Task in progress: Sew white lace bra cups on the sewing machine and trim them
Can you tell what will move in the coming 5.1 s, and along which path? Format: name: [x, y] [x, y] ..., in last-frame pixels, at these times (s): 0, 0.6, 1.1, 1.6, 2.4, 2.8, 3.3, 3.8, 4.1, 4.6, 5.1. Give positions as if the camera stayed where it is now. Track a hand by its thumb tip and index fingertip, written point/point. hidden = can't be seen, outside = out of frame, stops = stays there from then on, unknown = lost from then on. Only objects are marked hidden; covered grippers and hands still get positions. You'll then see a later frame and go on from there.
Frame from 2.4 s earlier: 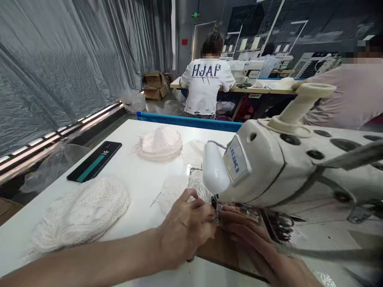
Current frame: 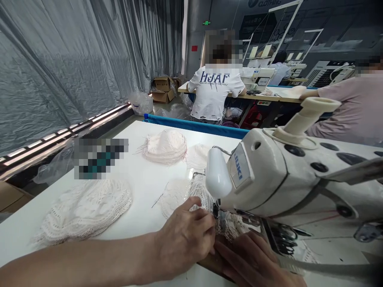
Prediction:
white lace and mesh bra cup: [203, 199] [201, 191] outside [226, 274] [231, 245] [233, 235] [234, 237] [234, 235] [232, 226] [230, 226] [233, 224]
left hand: [213, 229]/[205, 237] [221, 240]/[205, 213] [213, 268]/[233, 254] [208, 243]/[218, 250] [210, 232]/[212, 236] [207, 241]/[210, 246] [209, 241]/[211, 244] [214, 243]/[221, 242] [209, 228]/[219, 224] [207, 227]/[218, 225] [202, 222]/[207, 223]

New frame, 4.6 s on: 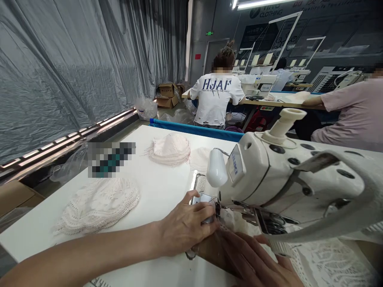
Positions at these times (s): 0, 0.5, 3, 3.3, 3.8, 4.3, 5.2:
white lace and mesh bra cup: [231, 223] [234, 221] outside hidden hidden hidden outside
left hand: [210, 223]/[219, 222] [205, 218]/[210, 220] unknown
right hand: outside/[223, 240] [222, 266]/[222, 232] unknown

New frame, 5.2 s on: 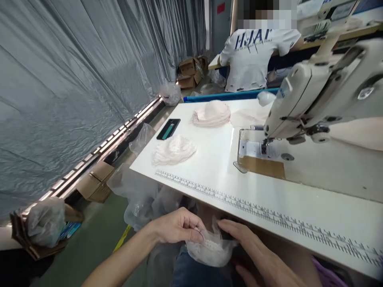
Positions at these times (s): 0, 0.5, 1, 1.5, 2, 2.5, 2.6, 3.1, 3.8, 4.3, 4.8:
white lace and mesh bra cup: [211, 247] [225, 266] outside outside outside outside outside outside outside outside outside
left hand: [208, 242]/[211, 243] [218, 254]/[219, 260] outside/[233, 284] outside/[226, 282] outside outside outside outside outside outside outside
right hand: [240, 267]/[224, 227] [237, 285]/[227, 260] outside outside outside outside outside outside outside outside outside

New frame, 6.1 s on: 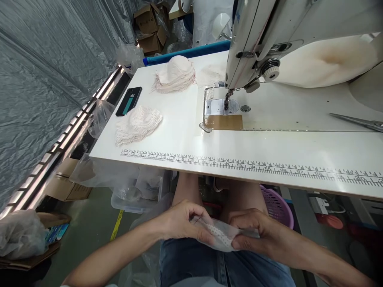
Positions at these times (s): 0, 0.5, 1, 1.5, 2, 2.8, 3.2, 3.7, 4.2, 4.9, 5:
white lace and mesh bra cup: [220, 235] [224, 235] [224, 234] [226, 228] [228, 229] [230, 237] [228, 237] [228, 230] [225, 229] [230, 220] [235, 224]
left hand: [218, 247]/[216, 234] [226, 244]/[219, 237] [227, 240]/[220, 237] [221, 239]/[216, 225] [222, 238]/[221, 224] [232, 239]/[226, 232] [230, 243]/[221, 239] [222, 235]/[220, 213] [223, 234]/[220, 219] [157, 94]/[155, 90] [169, 101]/[169, 96]
right hand: [226, 241]/[233, 251] [228, 249]/[240, 250] [225, 244]/[240, 249] [230, 232]/[243, 241] [229, 234]/[240, 242] [232, 238]/[241, 249] [235, 240]/[249, 251] [236, 233]/[233, 230] [224, 228]/[227, 224] [232, 214]/[239, 223] [234, 213]/[240, 222]

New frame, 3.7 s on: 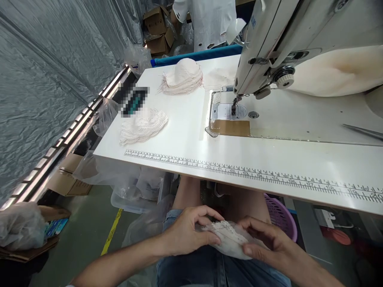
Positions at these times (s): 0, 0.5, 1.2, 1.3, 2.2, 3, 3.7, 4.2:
white lace and mesh bra cup: [231, 240] [227, 239] [234, 230] [240, 235] [240, 243] [258, 241] stops
white lace panel: hidden hidden [158, 129] [161, 126] [172, 129] stops
left hand: [224, 244]/[222, 221] [225, 244]/[223, 227] [166, 97]/[163, 92] [176, 104]/[177, 98] [251, 246]/[242, 239] [271, 240]/[248, 235] [260, 228]/[250, 230] [257, 229]/[253, 235]
right hand: [239, 243]/[235, 240] [227, 238]/[230, 233] [237, 224]/[243, 233] [238, 223]/[244, 233] [248, 227]/[244, 237] [300, 242]/[278, 229] [261, 251]/[266, 253] [263, 222]/[269, 242]

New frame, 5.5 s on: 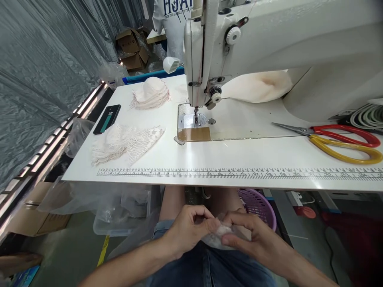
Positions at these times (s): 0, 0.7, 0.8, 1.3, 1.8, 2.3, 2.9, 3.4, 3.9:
white lace and mesh bra cup: [224, 235] [218, 234] [218, 234] [216, 233] [216, 231] [218, 236] [219, 233] [213, 235] [193, 218]
left hand: [225, 220]/[217, 230] [217, 234]/[215, 233] [217, 234]/[215, 232] [219, 235]/[216, 232] [219, 235]/[216, 232] [216, 235]/[216, 232] [214, 228]/[215, 231] [211, 224]/[211, 229] [194, 208]/[193, 208]
right hand: [222, 240]/[224, 235] [219, 230]/[226, 238] [219, 228]/[223, 230] [219, 230]/[222, 235] [220, 231]/[223, 238] [217, 225]/[223, 234] [218, 238]/[216, 227] [210, 230]/[222, 241] [191, 209]/[208, 218]

